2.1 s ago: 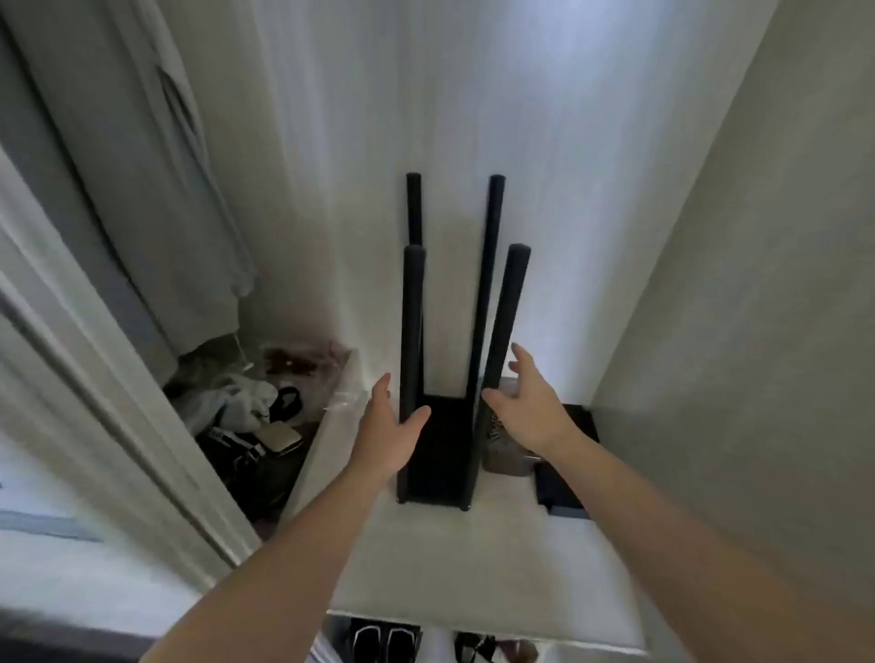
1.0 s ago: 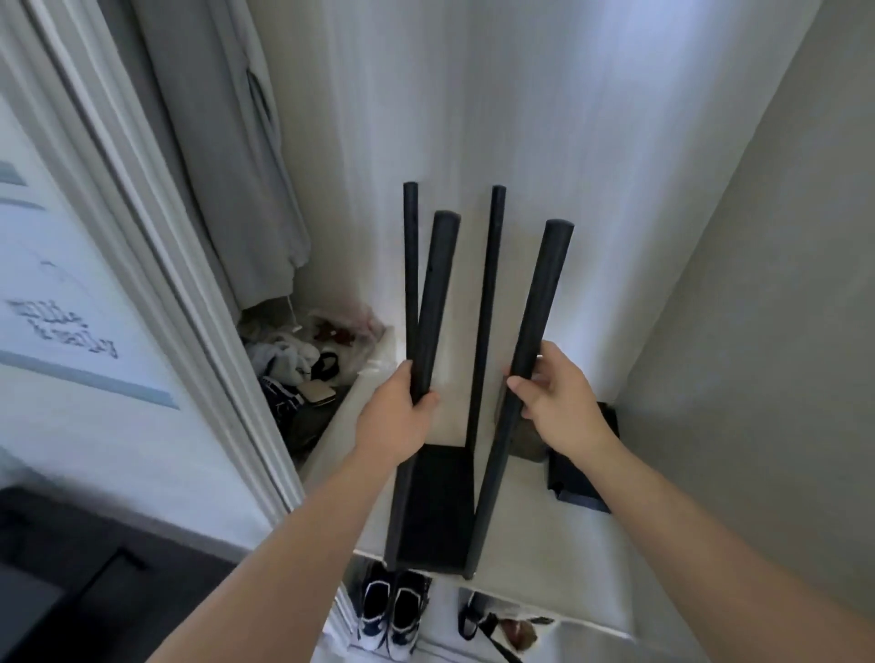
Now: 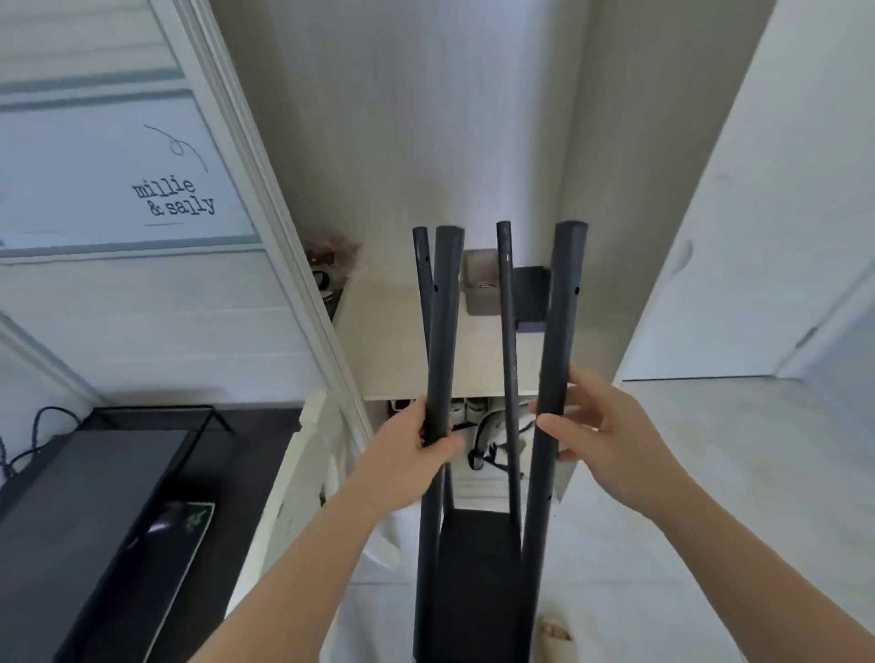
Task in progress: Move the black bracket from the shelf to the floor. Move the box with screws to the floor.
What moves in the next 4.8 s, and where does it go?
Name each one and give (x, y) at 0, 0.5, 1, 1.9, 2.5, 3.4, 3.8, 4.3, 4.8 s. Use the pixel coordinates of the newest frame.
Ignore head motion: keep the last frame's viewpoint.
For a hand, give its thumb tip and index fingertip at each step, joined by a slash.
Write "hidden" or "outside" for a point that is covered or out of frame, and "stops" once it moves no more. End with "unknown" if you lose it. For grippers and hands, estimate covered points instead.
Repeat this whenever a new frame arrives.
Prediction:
black four-legged bracket: (485, 472) outside outside outside outside outside outside outside outside
left hand: (461, 438)/(449, 435) outside/(617, 661) outside outside outside outside outside outside (839, 600)/(799, 536)
right hand: (539, 415)/(532, 376) outside outside outside outside outside outside outside outside

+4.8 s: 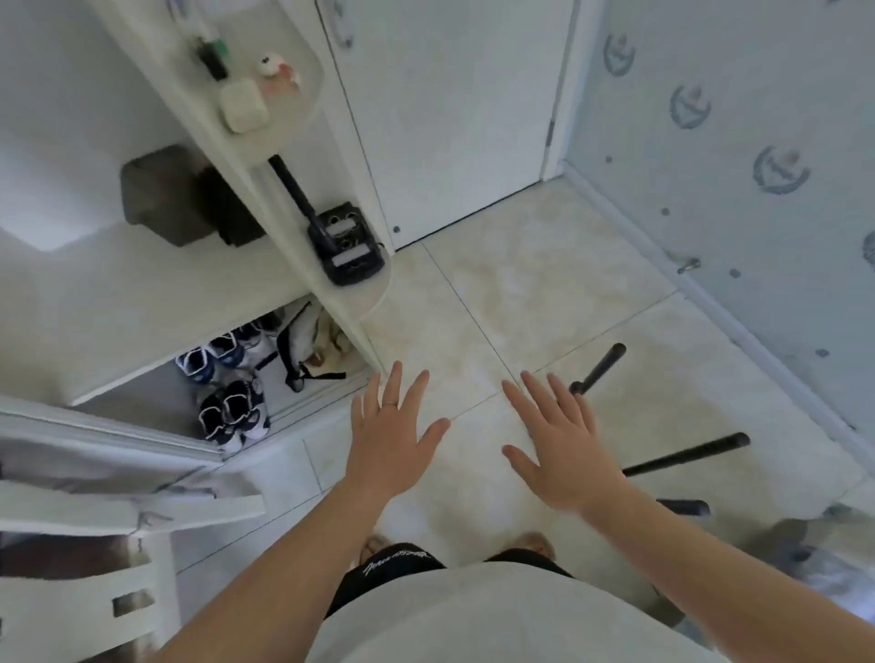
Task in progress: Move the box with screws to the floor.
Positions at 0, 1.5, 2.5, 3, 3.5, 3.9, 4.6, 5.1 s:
translucent box with screws: (167, 194) (167, 194) (146, 204) (140, 274) (186, 352) (271, 396) (474, 593) (551, 583)
left hand: (441, 414)/(421, 368) (92, 230)/(85, 233) (116, 233)/(121, 231) (70, 296)/(74, 282) (116, 342)/(120, 332) (218, 354)/(226, 345) (416, 524)/(433, 532) (505, 547)/(514, 552)
right hand: (503, 441)/(510, 377) (131, 215)/(144, 185) (151, 200)/(178, 200) (160, 217)/(187, 206) (235, 313)/(237, 313) (335, 404)/(336, 404) outside (575, 635)/(580, 644)

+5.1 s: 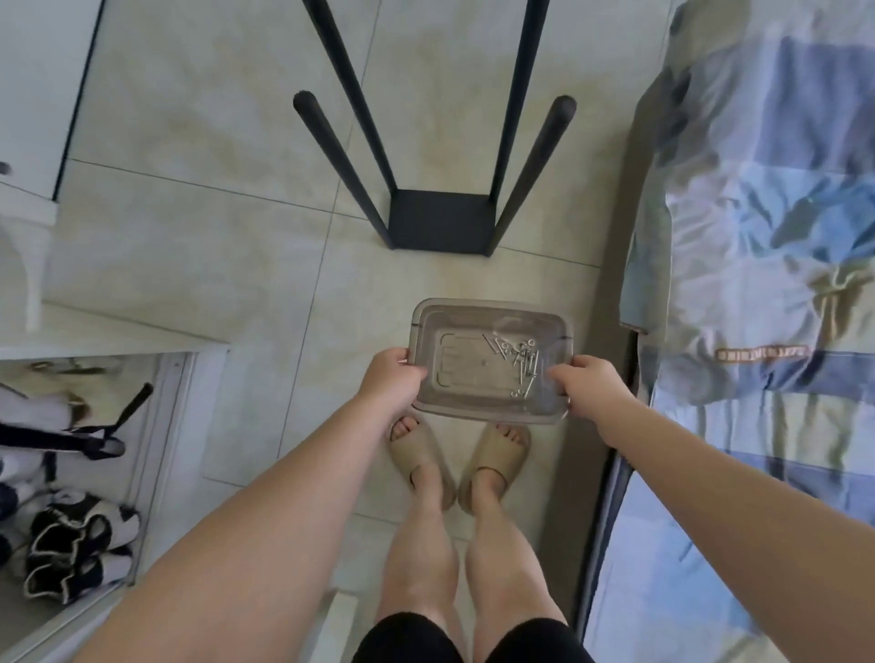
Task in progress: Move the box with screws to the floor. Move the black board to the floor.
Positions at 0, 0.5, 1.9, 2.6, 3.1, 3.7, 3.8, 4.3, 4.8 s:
translucent box with screws: (489, 361) (479, 309) (485, 296) stops
left hand: (421, 376)/(432, 372) (441, 319)/(443, 318) outside outside outside outside outside outside outside
right hand: (553, 379)/(562, 383) (514, 310)/(514, 310) (232, 640)/(162, 479) outside outside outside outside outside outside

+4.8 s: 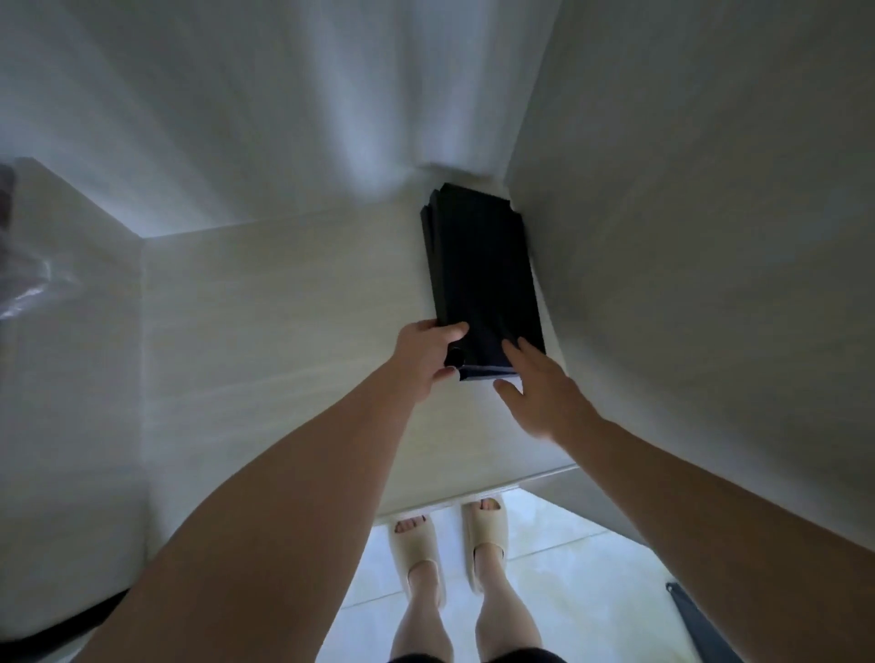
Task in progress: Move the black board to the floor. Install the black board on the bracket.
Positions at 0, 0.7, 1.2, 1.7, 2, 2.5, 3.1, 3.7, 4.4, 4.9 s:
black four-legged bracket: (700, 629) (700, 629) (700, 629) (700, 629) (700, 629) (700, 629) (700, 629) (700, 629) (700, 629) (794, 617)
black notched board: (483, 278) (474, 523) outside outside outside (603, 646) (613, 589) stops
black notched board: (480, 287) (478, 540) outside outside outside (603, 655) (613, 596) (615, 604) stops
left hand: (468, 325)/(454, 326) (450, 652)/(450, 629) outside outside outside outside (612, 642)/(601, 625) outside/(642, 650) outside outside
right hand: (496, 376)/(506, 336) (576, 598)/(581, 542) outside outside outside outside (640, 633)/(638, 624) outside outside outside

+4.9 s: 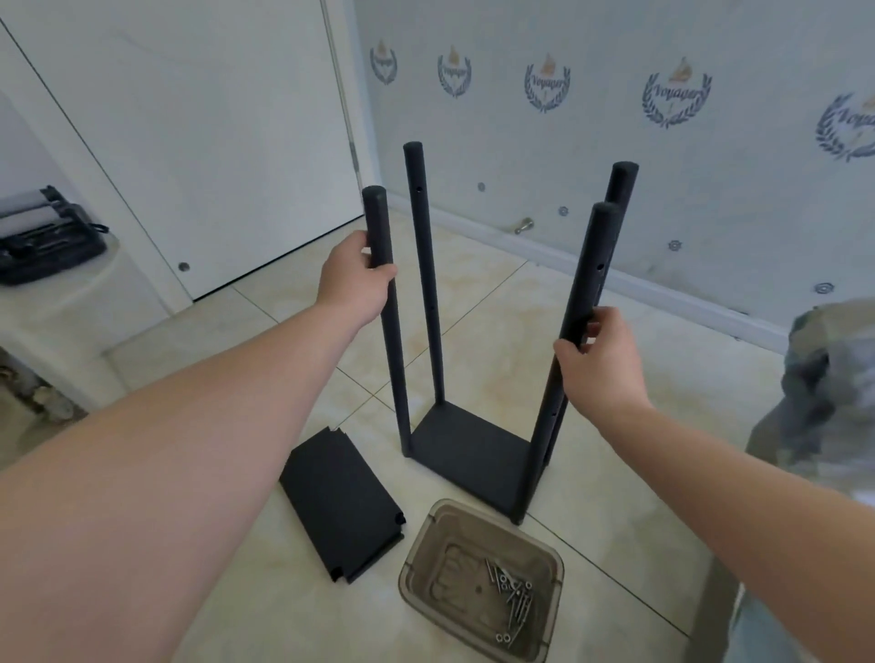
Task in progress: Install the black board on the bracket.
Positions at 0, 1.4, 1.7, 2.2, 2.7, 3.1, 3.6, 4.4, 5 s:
black four-legged bracket: (489, 369) (133, 603) (58, 620) (46, 645) (44, 652) outside stops
black notched board: (342, 500) (342, 500) (342, 500) (342, 500) (342, 500) (342, 500) (342, 500) (371, 468) (406, 422)
left hand: (389, 267)/(385, 248) outside outside outside outside outside (288, 644)/(263, 614) (361, 507)/(350, 504) (388, 460)/(379, 446)
right hand: (563, 338)/(574, 317) outside outside outside outside outside/(94, 586) (301, 539)/(305, 488) (398, 469)/(405, 473) (436, 427)/(430, 431)

